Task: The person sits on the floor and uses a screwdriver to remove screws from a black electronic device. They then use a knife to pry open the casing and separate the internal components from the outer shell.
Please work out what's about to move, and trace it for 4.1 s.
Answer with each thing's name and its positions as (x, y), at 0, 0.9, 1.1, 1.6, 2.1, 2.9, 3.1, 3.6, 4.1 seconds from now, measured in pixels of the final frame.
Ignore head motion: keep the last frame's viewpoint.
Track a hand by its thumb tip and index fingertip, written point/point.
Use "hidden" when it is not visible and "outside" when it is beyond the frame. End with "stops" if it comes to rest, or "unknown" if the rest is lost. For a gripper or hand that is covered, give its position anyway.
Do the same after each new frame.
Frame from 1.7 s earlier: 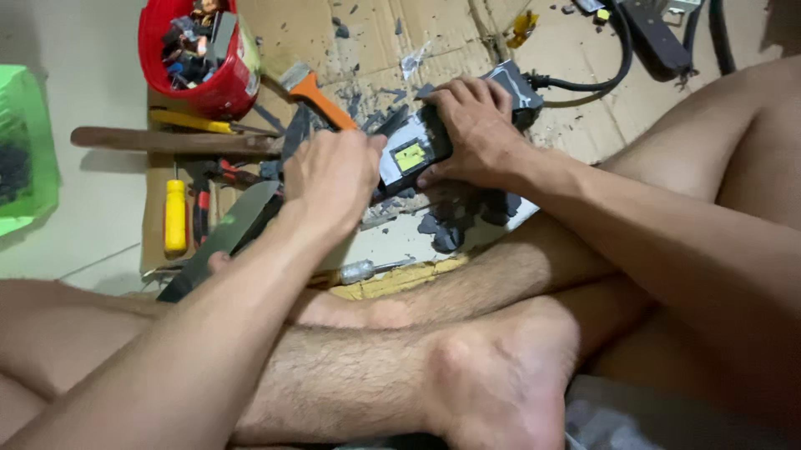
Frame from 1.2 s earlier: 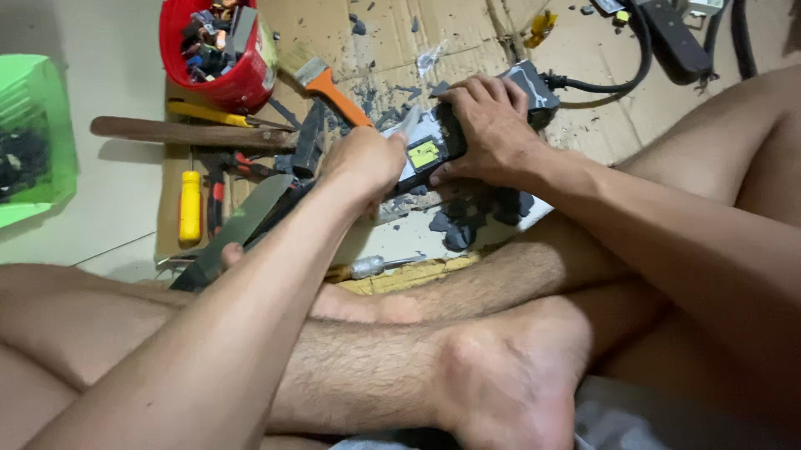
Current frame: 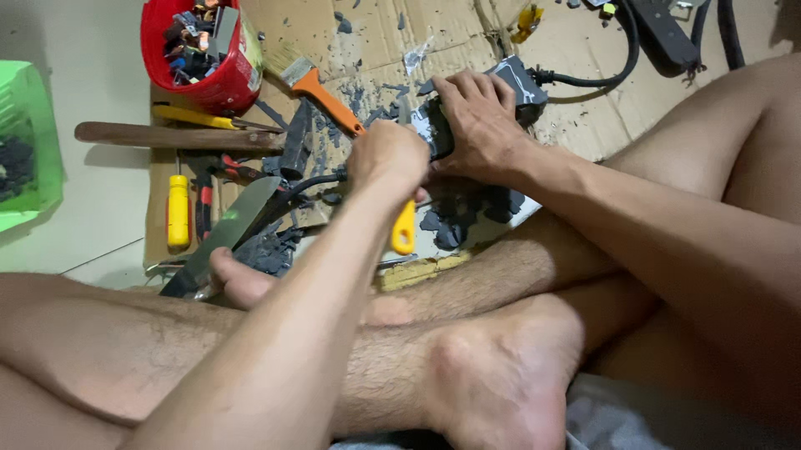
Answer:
black power adapter with cables: (463, 121) (451, 128) (454, 152) (455, 159) (455, 160) (444, 120) (445, 120) stops
yellow-handled knife: (404, 191) (319, 211) (315, 180) (305, 169) (279, 181) (295, 154) (295, 148) (306, 165) (324, 185)
left hand: (409, 134)/(415, 157) (350, 150)/(353, 171) (330, 165)/(326, 192) (376, 167)/(344, 183) (356, 175)/(333, 183) (375, 126)/(350, 146) (382, 127)/(351, 147) (380, 128)/(358, 158) (388, 140)/(366, 159)
right hand: (421, 183)/(433, 76) (427, 189)/(426, 100) (445, 214)/(422, 132) (446, 219)/(435, 122) (454, 218)/(427, 133) (452, 107)/(498, 82) (431, 129)/(489, 98) (435, 129)/(474, 98) (442, 123)/(472, 103)

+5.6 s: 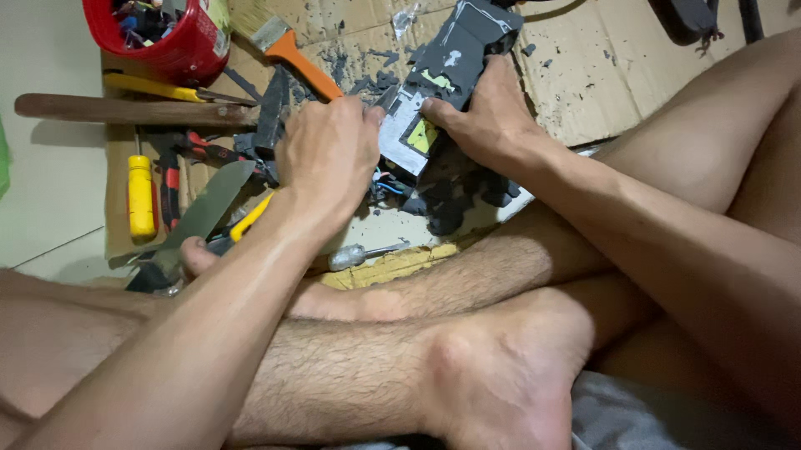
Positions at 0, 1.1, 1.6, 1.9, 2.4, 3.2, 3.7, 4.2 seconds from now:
yellow-handled knife: (313, 169) (321, 155) (316, 150) (247, 139) (235, 152) (168, 186) stops
left hand: (380, 111)/(358, 137) (384, 103)/(369, 140) (399, 117)/(381, 143) (291, 103)/(287, 118) (277, 144)/(266, 81) (328, 217)/(328, 217) (373, 196)/(356, 209) (351, 193)/(340, 170)
right hand: (428, 101)/(474, 72) (430, 102)/(475, 73) (428, 101)/(474, 75) (450, 94)/(494, 71) (390, 177)/(399, 123) (411, 159)/(417, 146) (402, 85)/(519, 74) (431, 76)/(451, 96)

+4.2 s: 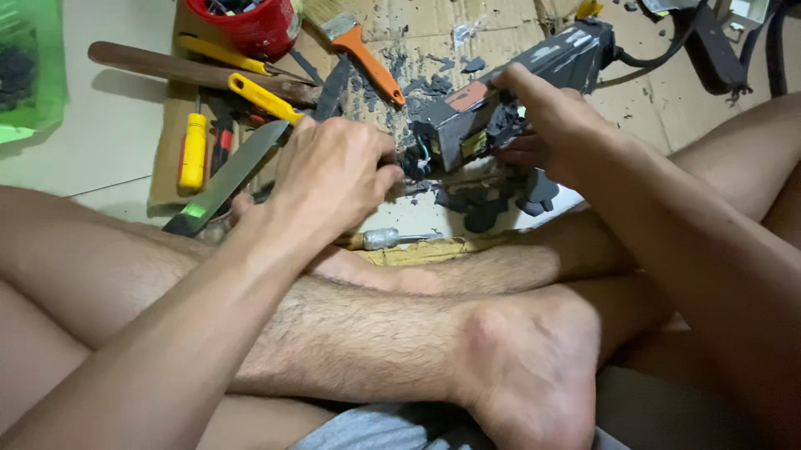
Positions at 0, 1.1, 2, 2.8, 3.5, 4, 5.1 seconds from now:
black power adapter with cables: (513, 98) (499, 109) (500, 101) (495, 89) (500, 82) (469, 88) (485, 96)
screwdriver with amber and clear handle: (376, 239) (376, 239) (403, 190) (379, 151) (366, 121) (370, 125) (381, 158)
small red and black cutting pliers: hidden (331, 149) (300, 138) stops
left hand: (400, 176)/(392, 154) (309, 125)/(312, 125) (411, 207)/(415, 201) (393, 152)/(384, 154) (381, 130)/(380, 133) (377, 126)/(377, 137) (391, 159)/(397, 158)
right hand: (496, 79)/(503, 104) (489, 103)/(550, 87) (501, 105)/(535, 90) (450, 114)/(501, 49) (471, 91)/(466, 100) (468, 98)/(475, 108) (470, 76)/(522, 28)

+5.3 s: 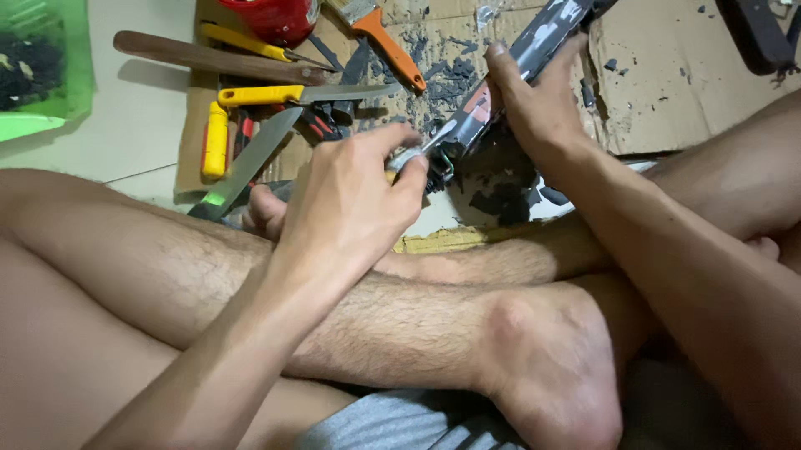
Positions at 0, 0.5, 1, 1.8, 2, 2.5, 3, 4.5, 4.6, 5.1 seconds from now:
screwdriver with amber and clear handle: (400, 162) (410, 155) (418, 145) (416, 150) (419, 146) (423, 141) (420, 137) (406, 148) (407, 148) (408, 142)
left hand: (418, 159)/(418, 140) (419, 159)/(426, 179) (444, 279)/(418, 201) (426, 149)/(421, 175) (404, 169)/(417, 158) (409, 163)/(419, 161) (435, 134)/(424, 173) (403, 128)/(423, 138) (404, 130)/(422, 136) (407, 137)/(415, 132)
right hand: (494, 46)/(588, 35) (518, 39)/(577, 33) (519, 41)/(573, 31) (515, 43)/(570, 31) (516, 41)/(573, 29) (515, 40)/(569, 22) (512, 41)/(570, 26) (426, 121)/(465, 107) (443, 107)/(465, 106) (493, 88)/(483, 81)

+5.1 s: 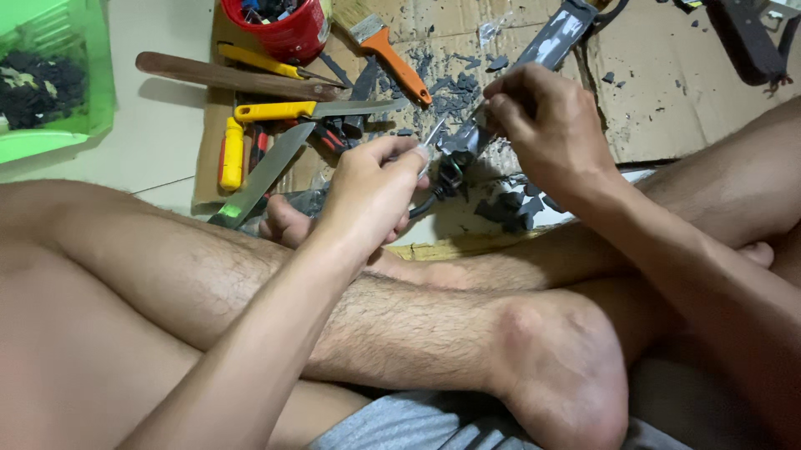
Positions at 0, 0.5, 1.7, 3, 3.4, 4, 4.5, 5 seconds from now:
black power adapter with cables: (519, 81) (519, 81) (526, 81) (522, 84) (522, 85) (521, 77) (530, 69) (522, 73)
screwdriver with amber and clear handle: (419, 155) (430, 161) (429, 161) (424, 158) (423, 156) (429, 156) (438, 135) (435, 150)
pink and gray strip of padding: (488, 110) (487, 114) (486, 120) (475, 118) (480, 110) (487, 97) (494, 85) (530, 62)
left hand: (419, 151)/(426, 145) (432, 159)/(430, 165) (430, 158)/(428, 171) (427, 157)/(425, 162) (424, 156)/(422, 162) (428, 153)/(427, 163) (449, 139)/(447, 137) (442, 151)/(443, 145)
right hand: (499, 104)/(489, 97) (528, 84)/(514, 71) (471, 126)/(495, 122) (477, 114)/(504, 127) (463, 119)/(503, 127) (499, 96)/(489, 80) (491, 103)/(498, 90) (544, 54)/(533, 41)

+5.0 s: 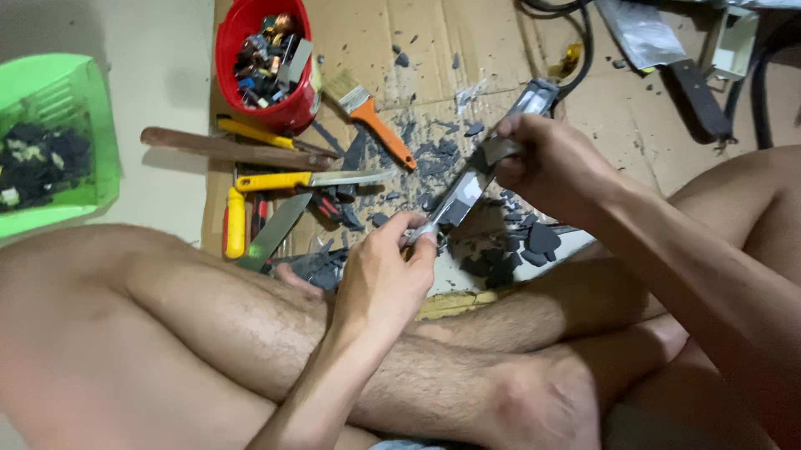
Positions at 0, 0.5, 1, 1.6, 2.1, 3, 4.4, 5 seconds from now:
screwdriver with amber and clear handle: (421, 233) (421, 233) (420, 232) (417, 244) (408, 252) (415, 250) (409, 226) (410, 204)
pink and gray strip of padding: (501, 148) (547, 149) hidden hidden hidden hidden hidden hidden
left hand: (427, 237)/(428, 225) (427, 235)/(430, 228) (428, 234)/(429, 228) (428, 257)/(426, 242) (421, 251)/(421, 268) (433, 243)/(438, 244) (426, 225)/(427, 223) (281, 225)/(277, 217)
right hand: (512, 143)/(502, 131) (565, 126)/(550, 132) (566, 159)/(555, 151) (512, 168)/(534, 188) (481, 142)/(505, 133) (480, 140)/(490, 136) (507, 134)/(507, 126) (506, 127)/(523, 135)

